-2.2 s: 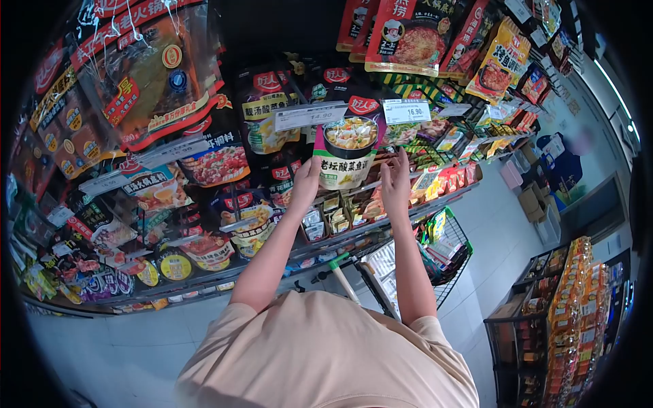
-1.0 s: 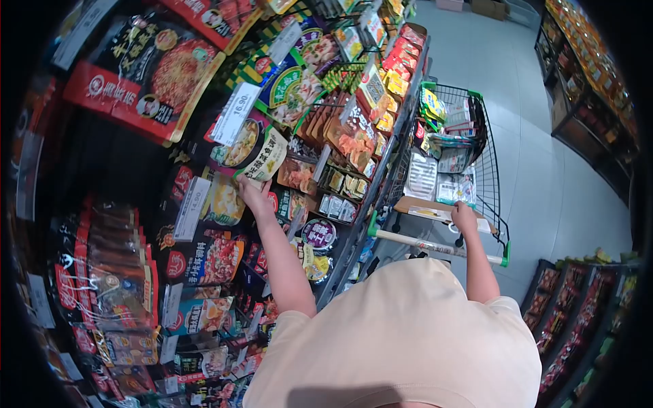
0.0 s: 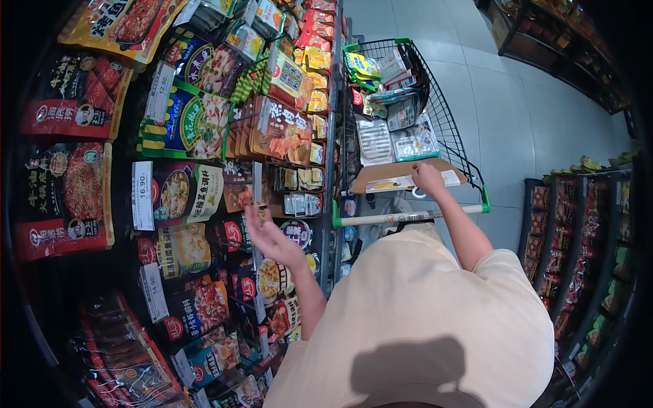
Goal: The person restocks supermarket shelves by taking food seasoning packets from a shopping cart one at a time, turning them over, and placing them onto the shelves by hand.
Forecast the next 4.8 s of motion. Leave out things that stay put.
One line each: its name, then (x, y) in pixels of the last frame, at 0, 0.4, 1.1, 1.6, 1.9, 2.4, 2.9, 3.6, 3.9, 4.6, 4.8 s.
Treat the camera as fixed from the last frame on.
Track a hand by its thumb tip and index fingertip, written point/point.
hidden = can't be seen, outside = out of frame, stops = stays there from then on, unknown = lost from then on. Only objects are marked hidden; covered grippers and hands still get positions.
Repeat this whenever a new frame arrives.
teal hot pot soup base packet: (392, 97) (392, 97) (392, 97) (389, 95) (384, 91) (381, 89) (356, 206) (314, 301) (317, 316) (322, 337) (329, 343)
black wire shopping cart with green corners: (400, 131) (401, 123) (396, 115) (391, 113) (391, 114) (394, 120) (400, 115) stops
left hand: (266, 223)/(248, 212) (343, 195)/(337, 187) (341, 191)/(341, 185) (341, 193)/(340, 187) (341, 192)/(340, 185) (339, 194)/(338, 187) (309, 230)/(323, 214) (316, 337)/(310, 322) (323, 347)/(318, 335) (325, 365)/(326, 351) (330, 369)/(331, 355)
right hand: (416, 171)/(416, 168) (414, 172)/(414, 170) (408, 103)/(409, 105) (405, 91)/(405, 91) (398, 88)/(396, 85) (391, 84)/(391, 82) (340, 192)/(347, 195) (272, 317)/(277, 310) (285, 328)/(284, 325) (294, 345)/(291, 342) (302, 349)/(298, 346)

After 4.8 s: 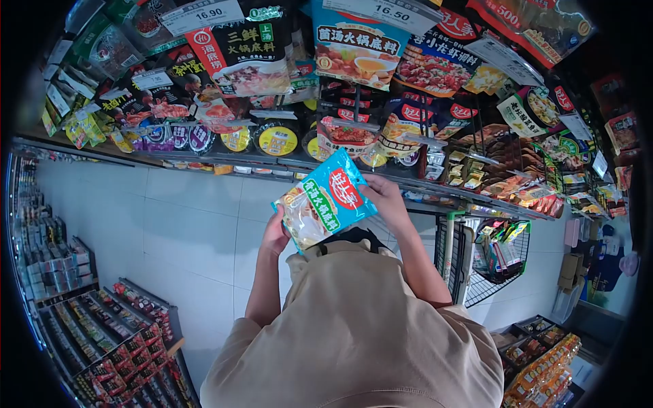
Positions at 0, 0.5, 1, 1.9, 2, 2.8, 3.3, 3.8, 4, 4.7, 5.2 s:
teal hot pot soup base packet: (323, 202) (317, 204) (293, 184) (279, 146) (280, 143) (280, 138) (280, 132) (278, 130) stops
left hand: (279, 205)/(294, 201) (269, 224)/(283, 212) (246, 198)/(269, 185) (247, 155)/(271, 156) (250, 153)/(273, 154) (259, 142)/(281, 145) (263, 132)/(284, 135) (263, 131)/(282, 132) stops
right hand: (361, 188)/(357, 179) (348, 186)/(339, 177) (321, 174)/(316, 164) (298, 134)/(298, 128) (297, 128)/(300, 123) (293, 126)/(294, 121) (292, 122)/(292, 117) (290, 118)/(290, 112) stops

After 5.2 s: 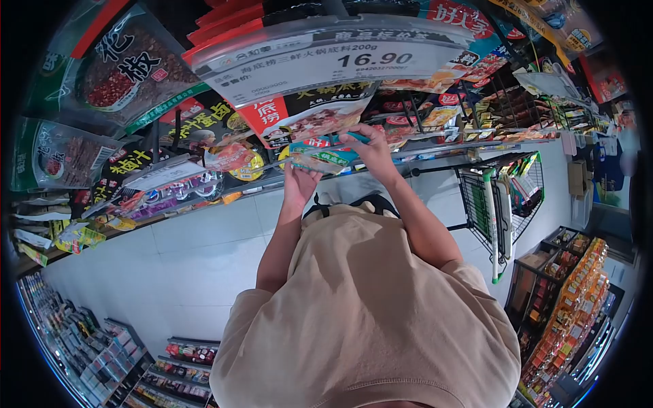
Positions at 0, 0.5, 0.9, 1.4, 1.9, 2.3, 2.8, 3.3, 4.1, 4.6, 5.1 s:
teal hot pot soup base packet: (323, 154) (327, 151) (329, 152) (327, 151) (327, 142) (344, 114) (341, 109) stops
brown cutting board with white hook: hidden hidden hidden hidden (501, 216) (501, 216) (501, 216) (501, 216) (501, 216) (496, 218) (469, 225)
black wire shopping cart with green corners: (503, 202) (503, 202) (503, 202) (503, 202) (503, 202) (503, 202) (503, 202) (503, 202) (511, 204) (509, 205) (494, 212)
left hand: (289, 158)/(307, 150) (288, 155)/(307, 147) (286, 155)/(304, 149) (284, 157)/(302, 151) (287, 151)/(301, 143) (290, 132)/(300, 122) (286, 129)/(298, 120) (344, 187)/(348, 186) (503, 220)/(497, 219) (495, 225)/(490, 222) (477, 210)/(473, 210)
right hand: (343, 139)/(341, 134) (343, 136)/(344, 135) (345, 134)/(343, 132) (339, 121)/(338, 115) (356, 166)/(364, 149) (377, 186)/(376, 172) (423, 197)/(420, 189) (493, 210)/(492, 203) (527, 244)/(531, 241) (506, 246)/(502, 248) (481, 241)/(478, 240)

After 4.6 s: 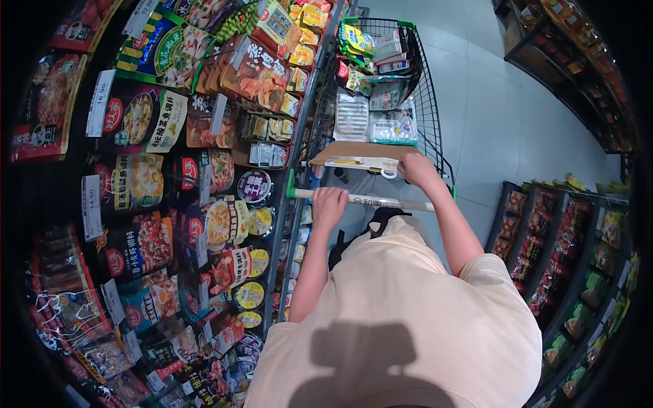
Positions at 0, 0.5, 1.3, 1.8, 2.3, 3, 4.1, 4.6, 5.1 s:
teal hot pot soup base packet: (388, 79) (388, 79) (388, 79) (382, 109) (387, 113) (282, 271) (250, 347) (243, 347) (219, 332)
brown cutting board with white hook: (365, 157) (366, 188) (382, 195) stops
black wire shopping cart with green corners: (377, 104) (377, 134) (377, 145) (371, 142) (374, 141) (358, 159) stops
left hand: (346, 192)/(343, 195) (319, 210)/(320, 211) (305, 205)/(308, 205) (305, 203)/(307, 204) (307, 206)/(307, 205) (309, 239)/(298, 221) (277, 322)/(288, 311) (267, 325)/(274, 311) (242, 311)/(247, 300)
right hand: (401, 165)/(405, 168) (386, 188)/(388, 186) (382, 135)/(378, 144) (388, 117)/(385, 122) (380, 121)/(377, 126) (291, 257)/(290, 260) (246, 300)/(246, 294) (236, 312)/(236, 307) (213, 310)/(214, 304)

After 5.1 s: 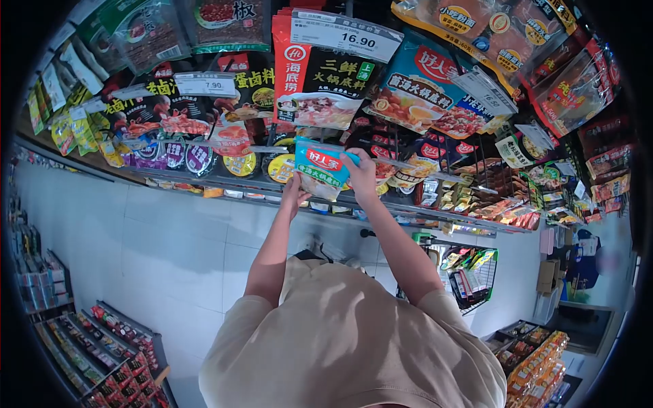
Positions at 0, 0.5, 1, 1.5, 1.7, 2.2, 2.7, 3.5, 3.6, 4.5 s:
teal hot pot soup base packet: (322, 169) (319, 159) (318, 153) (321, 150) (321, 149) (322, 144) (327, 134) (333, 132) (335, 134) (342, 134)
left hand: (296, 173)/(303, 176) (291, 160)/(301, 160) (291, 155)/(301, 154) (288, 155)/(298, 154) (288, 155)/(297, 154) (289, 150)/(293, 148) (296, 139)/(295, 136) (303, 132)/(308, 134) (302, 133)/(307, 135) (426, 237)/(424, 230)
right hand: (342, 156)/(345, 155) (340, 150)/(341, 149) (336, 148)/(337, 146) (338, 145)/(340, 143) (338, 144)/(340, 142) (341, 145)/(342, 142) (356, 212)/(356, 207) (399, 263)/(397, 257) (404, 264)/(402, 258) (436, 312)/(435, 310)

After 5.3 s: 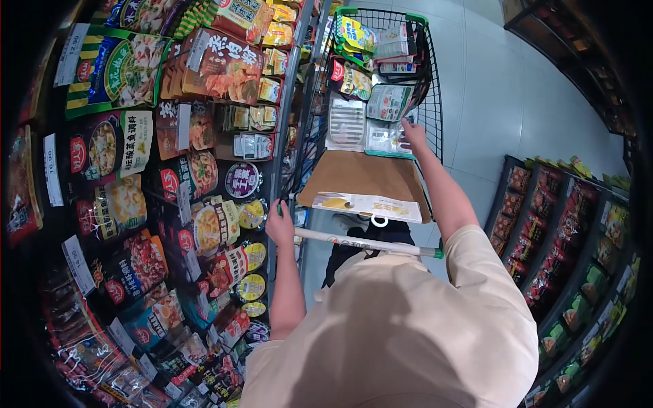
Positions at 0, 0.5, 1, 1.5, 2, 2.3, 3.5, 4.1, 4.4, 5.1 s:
dark green peppercorn fish seasoning packet: (412, 110) (413, 101) (380, 98) (332, 169) (262, 249) (249, 245) (232, 255) (211, 225) (202, 222) (205, 226)
black wire shopping cart with green corners: (373, 122) (372, 121) (373, 119) (371, 109) stops
left hand: (282, 203)/(278, 201) (286, 201)/(281, 200) (287, 201)/(282, 200) (297, 207)/(279, 192) (263, 244)/(269, 233) (253, 273)/(262, 260) (237, 275)/(246, 265) (218, 247)/(225, 237) (215, 238)/(221, 226) (219, 238)/(229, 224)
right hand: (401, 118)/(401, 128) (405, 115)/(408, 120) (381, 104)/(380, 109) (335, 164)/(335, 168) (223, 269)/(224, 262) (254, 230)/(255, 206) (266, 229)/(261, 210) (229, 219)/(218, 200) (225, 220)/(206, 201) (218, 219)/(187, 211)

